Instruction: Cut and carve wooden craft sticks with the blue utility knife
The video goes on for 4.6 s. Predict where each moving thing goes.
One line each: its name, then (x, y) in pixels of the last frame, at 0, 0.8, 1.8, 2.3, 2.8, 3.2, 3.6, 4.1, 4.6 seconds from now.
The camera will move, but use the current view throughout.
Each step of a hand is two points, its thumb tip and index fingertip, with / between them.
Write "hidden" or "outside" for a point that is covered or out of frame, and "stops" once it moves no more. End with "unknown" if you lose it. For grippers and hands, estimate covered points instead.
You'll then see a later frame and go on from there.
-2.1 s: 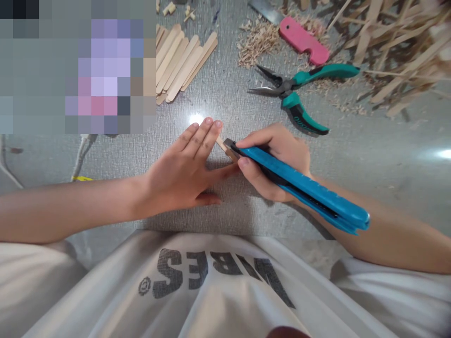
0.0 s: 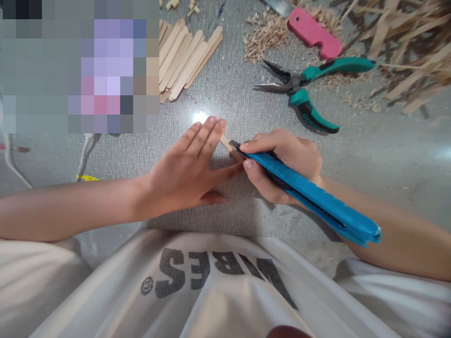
blue utility knife: (306, 191) (302, 190) (294, 188) (287, 194) (286, 198) (283, 204) (286, 205) (314, 189) (307, 188)
left hand: (220, 195)/(252, 147) (216, 199)/(252, 150) (220, 194)/(244, 153) (219, 195)/(245, 153) (218, 195)/(241, 154) (218, 196)/(242, 156) (218, 198)/(243, 156) (221, 195)/(252, 148) (221, 193)/(250, 148)
right hand: (243, 163)/(236, 162) (243, 162)/(239, 159) (238, 164)/(232, 158) (240, 165)/(236, 165) (240, 170)/(236, 171) (241, 171)/(231, 176) (240, 172)/(229, 176) (247, 164)/(244, 154) (243, 164)/(238, 155)

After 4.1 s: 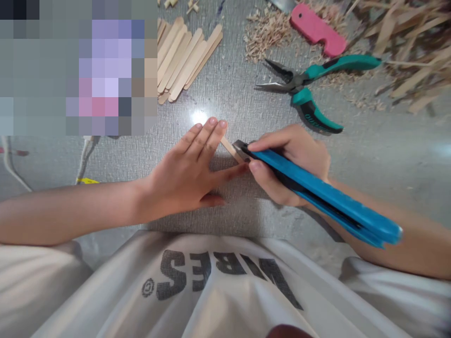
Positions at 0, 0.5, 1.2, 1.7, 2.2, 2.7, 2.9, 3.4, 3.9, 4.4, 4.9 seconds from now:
blue utility knife: (317, 192) (309, 190) (302, 195) (306, 194) (304, 192) (292, 201) (284, 207) (289, 204) (302, 202) (304, 202) (312, 191)
wooden craft stick: (231, 149) (231, 148) (231, 149) (230, 148) (232, 147) (224, 149) (224, 153) (225, 151) (226, 156) (220, 159) (222, 159)
left hand: (221, 196)/(254, 149) (222, 193)/(250, 148) (221, 195)/(249, 152) (219, 198)/(253, 155) (219, 194)/(245, 164) (226, 154)/(216, 136) (229, 167)/(217, 138) (224, 167)/(222, 132) (223, 170)/(232, 139) (223, 165)/(224, 139) (219, 166)/(226, 143)
right hand: (248, 166)/(245, 155) (244, 165)/(239, 157) (244, 166)/(238, 163) (243, 166)/(240, 162) (245, 162)/(244, 157) (240, 173)/(241, 168) (235, 181)/(234, 179) (238, 180)/(236, 174) (236, 183)/(235, 174) (242, 176)/(237, 173) (245, 170)/(240, 164)

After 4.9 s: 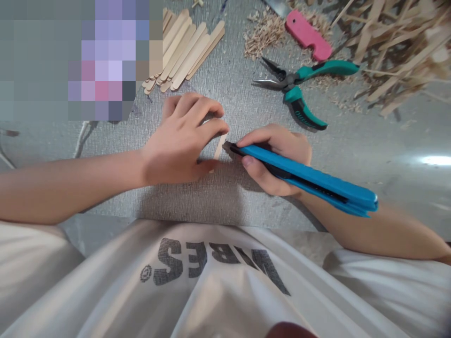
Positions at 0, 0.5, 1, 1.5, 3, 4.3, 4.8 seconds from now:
blue utility knife: (300, 177) (304, 171) (305, 169) (304, 167) (279, 189) (272, 195) (284, 187)
left hand: (215, 158)/(223, 136) (211, 159)/(227, 138) (212, 158)/(228, 139) (212, 156)/(226, 137) (211, 154)/(227, 133) (211, 157)/(228, 125) (206, 157)/(223, 128)
right hand: (241, 160)/(237, 153) (239, 157)/(230, 153) (240, 155)/(229, 152) (240, 154)/(228, 151) (235, 170)/(226, 172) (233, 171)/(229, 167) (232, 167)/(231, 157)

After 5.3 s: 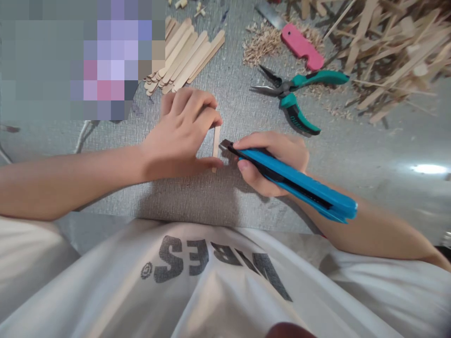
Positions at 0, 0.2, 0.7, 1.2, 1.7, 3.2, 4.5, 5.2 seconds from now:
blue utility knife: (289, 179) (288, 178) (284, 177) (287, 178) (287, 174) (279, 179) (277, 181) (282, 186)
wooden craft stick: (216, 146) (215, 147) (216, 145) (223, 149) (222, 151) (224, 151) stops
left hand: (212, 160)/(216, 126) (214, 159)/(219, 126) (217, 158)/(217, 128) (217, 164)/(211, 145) (208, 202)/(239, 161) (209, 205)/(244, 154) (211, 201)/(239, 155) (211, 202)/(237, 153)
right hand: (237, 163)/(233, 154) (231, 163)/(231, 151) (228, 164)/(230, 150) (232, 161)/(234, 151) stops

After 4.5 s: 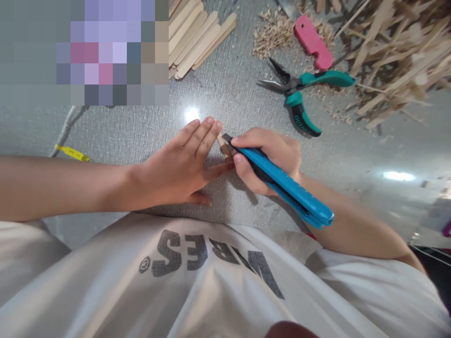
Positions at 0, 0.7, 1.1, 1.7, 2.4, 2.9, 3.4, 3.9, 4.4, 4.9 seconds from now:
blue utility knife: (278, 179) (283, 185) (286, 186) (292, 183) (285, 180) (285, 180) (285, 179) (280, 181) (281, 184) (279, 186)
left hand: (207, 197)/(239, 152) (206, 198)/(236, 149) (207, 194)/(237, 151) (207, 197)/(237, 154) (207, 194)/(237, 151) (207, 195)/(235, 152) (208, 195)/(235, 154) (206, 198)/(231, 153) (206, 194)/(225, 155) (208, 191)/(225, 158)
right hand: (233, 159)/(229, 153) (232, 159)/(228, 155) (233, 163)/(231, 155) (237, 159)/(238, 150) (233, 158)/(235, 148) (232, 159)/(234, 149) (233, 159)/(233, 147) (232, 159)/(228, 149) (229, 161)/(231, 154) (230, 162)/(231, 153)

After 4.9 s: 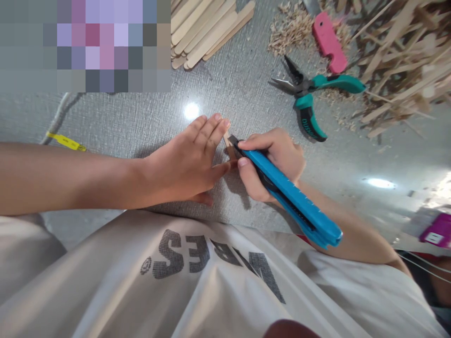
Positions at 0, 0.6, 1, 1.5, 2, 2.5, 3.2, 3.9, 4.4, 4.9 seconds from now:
blue utility knife: (286, 190) (287, 191) (281, 194) (286, 190) (300, 192) (292, 188) (288, 182) (284, 186) (289, 189) (291, 191)
right hand: (236, 162)/(238, 153) (238, 164)/(236, 155) (235, 165)/(236, 157) (238, 161)/(237, 155) (249, 163)/(250, 153) (239, 162)/(243, 152) (238, 158)/(242, 147) (239, 158)/(238, 150) (239, 161)/(241, 153) (239, 161)/(239, 155)

